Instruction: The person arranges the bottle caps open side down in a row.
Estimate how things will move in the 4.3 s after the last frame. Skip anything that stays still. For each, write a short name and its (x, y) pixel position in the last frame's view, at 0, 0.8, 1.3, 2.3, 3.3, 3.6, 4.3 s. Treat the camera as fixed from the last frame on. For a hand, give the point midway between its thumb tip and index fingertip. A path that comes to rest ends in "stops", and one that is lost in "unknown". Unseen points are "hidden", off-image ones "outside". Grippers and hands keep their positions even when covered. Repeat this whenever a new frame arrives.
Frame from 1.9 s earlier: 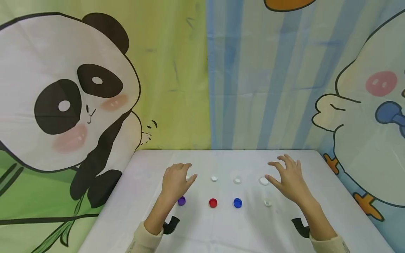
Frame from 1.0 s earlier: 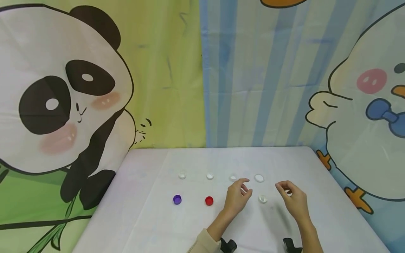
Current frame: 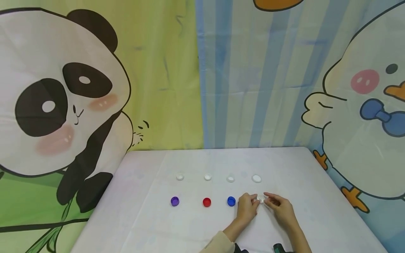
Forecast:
white patterned bottle cap: (261, 199) (261, 199) (260, 195) (248, 191) (234, 194) stops
left hand: (257, 199) (259, 199) (258, 196) (244, 192) (228, 194) (227, 196) (226, 197)
right hand: (264, 199) (262, 201) (262, 196) (251, 193) (237, 197) (234, 198) (233, 198)

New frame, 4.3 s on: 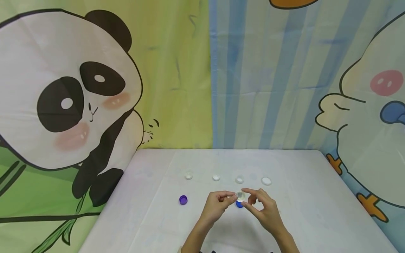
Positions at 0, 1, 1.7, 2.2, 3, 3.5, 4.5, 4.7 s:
white patterned bottle cap: (241, 196) (242, 196) (242, 200) (241, 201) (241, 198) (241, 200) (269, 194) (274, 195)
left hand: (236, 198) (237, 199) (239, 201) (237, 201) (237, 201) (238, 201) (267, 195) (272, 197)
right hand: (243, 199) (246, 201) (244, 202) (242, 202) (241, 201) (242, 201) (271, 197) (276, 198)

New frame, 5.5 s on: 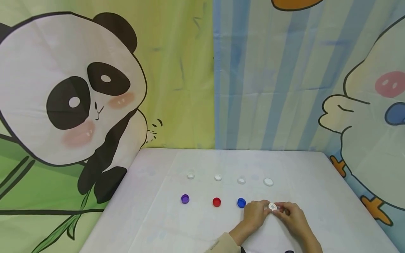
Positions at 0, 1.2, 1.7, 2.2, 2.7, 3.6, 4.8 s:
blue bottle cap: (241, 202) (241, 202) (241, 202) (240, 203) (241, 203) (238, 191) (235, 198)
left hand: (271, 207) (255, 202) (238, 200) (239, 202) (239, 203) (237, 192) (230, 196)
right hand: (273, 210) (266, 200) (244, 204) (243, 205) (243, 204) (243, 194) (239, 199)

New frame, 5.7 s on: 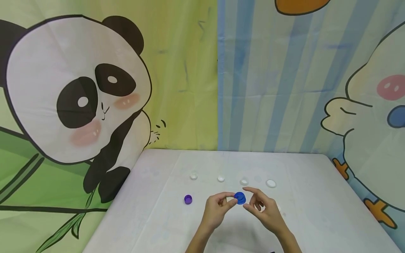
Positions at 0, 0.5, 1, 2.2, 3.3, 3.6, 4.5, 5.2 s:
blue bottle cap: (240, 198) (243, 201) (244, 203) (244, 200) (247, 204) stops
left hand: (236, 200) (238, 202) (239, 204) (240, 202) (244, 204) (244, 205) (224, 195) (214, 202)
right hand: (243, 199) (246, 202) (246, 202) (246, 202) (247, 205) (248, 206) (237, 201) (221, 205)

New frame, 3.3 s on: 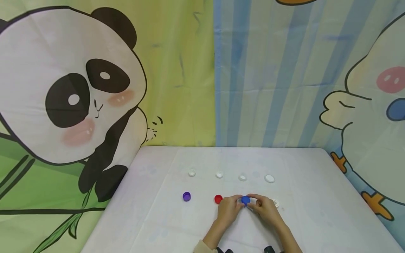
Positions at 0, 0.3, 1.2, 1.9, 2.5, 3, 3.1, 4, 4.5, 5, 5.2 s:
red bottle cap: (218, 199) (218, 199) (218, 199) (218, 199) (218, 200) (219, 201) (220, 200) (225, 195) (227, 197) stops
left hand: (242, 201) (243, 202) (222, 192) (212, 199) (214, 201) (216, 202) (217, 201) (220, 196) (222, 197) stops
right hand: (246, 202) (246, 202) (236, 198) (220, 202) (219, 202) (219, 202) (220, 202) (226, 199) (229, 201) stops

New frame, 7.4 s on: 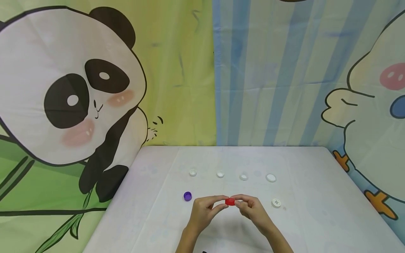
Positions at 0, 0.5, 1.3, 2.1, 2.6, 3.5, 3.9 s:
red bottle cap: (230, 202) (230, 200) (223, 196) (217, 196) (217, 198) (216, 203) hidden
left hand: (226, 203) (225, 201) (219, 198) (214, 197) (214, 199) (191, 189) (182, 195)
right hand: (232, 203) (231, 202) (223, 199) (217, 198) (217, 200) (204, 190) (194, 193)

